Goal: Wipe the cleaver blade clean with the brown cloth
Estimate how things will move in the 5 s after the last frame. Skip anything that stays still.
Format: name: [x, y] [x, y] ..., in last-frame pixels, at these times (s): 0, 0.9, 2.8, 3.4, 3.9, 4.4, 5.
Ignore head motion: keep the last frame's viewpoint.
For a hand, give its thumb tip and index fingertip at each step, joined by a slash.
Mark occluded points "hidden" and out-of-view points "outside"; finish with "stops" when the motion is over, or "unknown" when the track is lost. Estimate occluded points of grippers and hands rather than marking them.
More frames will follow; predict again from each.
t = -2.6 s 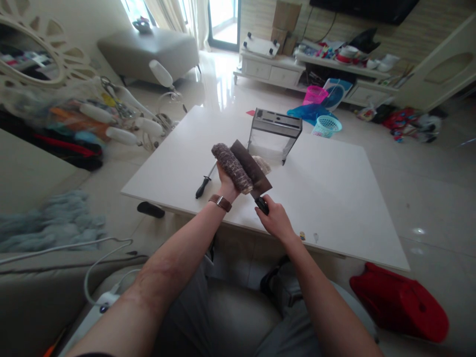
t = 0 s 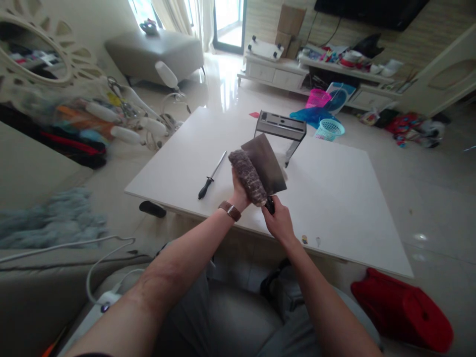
steel cleaver with black handle: [266, 169] [264, 189] [268, 170] [263, 171] [267, 172] [270, 168] [254, 182]
fluffy brown cloth: [247, 178] [237, 169] hidden [223, 156] [248, 166] [247, 167] hidden
left hand: [232, 163]/[253, 162] [236, 151]/[238, 158] unknown
right hand: [265, 205]/[265, 200] [276, 219]/[271, 215] [276, 197]/[280, 200] [276, 199]/[279, 200] [270, 199]/[274, 200] [274, 198]/[280, 202] [268, 206]/[275, 208]

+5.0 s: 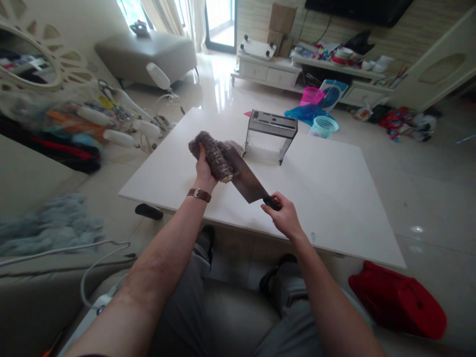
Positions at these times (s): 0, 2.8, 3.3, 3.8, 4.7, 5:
steel cleaver with black handle: [248, 180] hidden [268, 212] [288, 179] [294, 180] [296, 167]
fluffy brown cloth: hidden hidden [276, 195] [304, 187] [336, 174] [308, 178]
beige patterned cloth: [236, 149] hidden [294, 197] [315, 189] [339, 186] [308, 189]

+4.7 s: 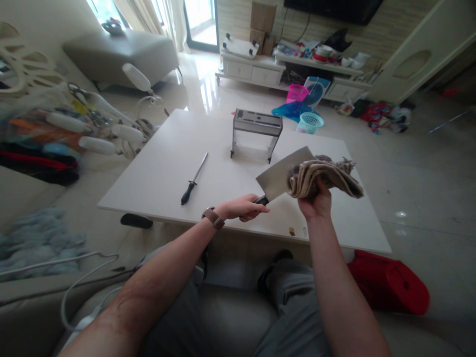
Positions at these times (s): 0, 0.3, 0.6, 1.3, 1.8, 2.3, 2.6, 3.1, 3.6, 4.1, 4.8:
steel cleaver with black handle: [280, 178] [281, 164] [282, 169] [279, 185] [270, 149] [290, 162] [287, 171] [262, 196] [263, 191] [274, 172] [289, 158]
fluffy brown cloth: [320, 169] [294, 174] [298, 176] [319, 170] [311, 167] [294, 178] [311, 174] [294, 181] [303, 173] [322, 166] [291, 176]
beige patterned cloth: [324, 180] [294, 185] [299, 185] [321, 181] [317, 184] [282, 191] [300, 184] [290, 201] [293, 194] [313, 181] [277, 190]
left hand: [273, 212]/[254, 211] [275, 211]/[260, 209] [274, 216]/[260, 213] [269, 216]/[249, 214] [252, 180]/[246, 183] [259, 194]/[256, 195] [257, 192]/[256, 194] [237, 193]/[239, 196] [237, 191]/[240, 193] [243, 188]/[244, 189] [262, 199]/[263, 194]
right hand: [314, 174]/[313, 170] [287, 181]/[289, 177] [291, 179]/[293, 174] [315, 174]/[314, 171] [312, 177]/[310, 176] [279, 186]/[285, 180] [301, 177]/[304, 173] [288, 196]/[291, 186] [291, 187]/[296, 177] [312, 176]/[314, 171] [280, 181]/[283, 177]

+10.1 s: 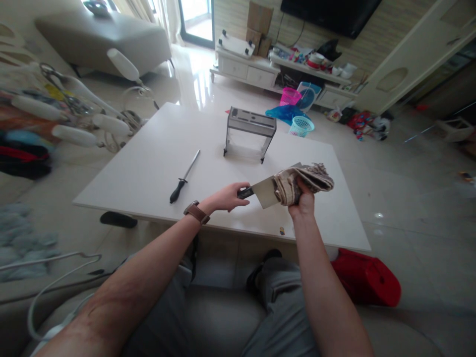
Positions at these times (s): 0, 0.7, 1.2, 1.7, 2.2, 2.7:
steel cleaver with black handle: [269, 190] [272, 175] [253, 206] [254, 155] [243, 130] [247, 134]
fluffy brown cloth: [305, 178] [294, 179] [283, 189] [313, 177] [277, 184] [244, 186]
beige patterned cloth: [296, 186] [283, 188] [281, 209] [308, 186] [300, 191] [267, 194]
left hand: [250, 203]/[252, 196] [250, 201]/[252, 192] [225, 207]/[235, 203] [231, 184]/[234, 174] [232, 173]/[232, 162] [238, 171]/[237, 164]
right hand: [294, 178]/[297, 176] [285, 180]/[290, 177] [278, 202]/[278, 193] [314, 176]/[309, 173] [292, 181]/[281, 177] [284, 189]/[284, 189]

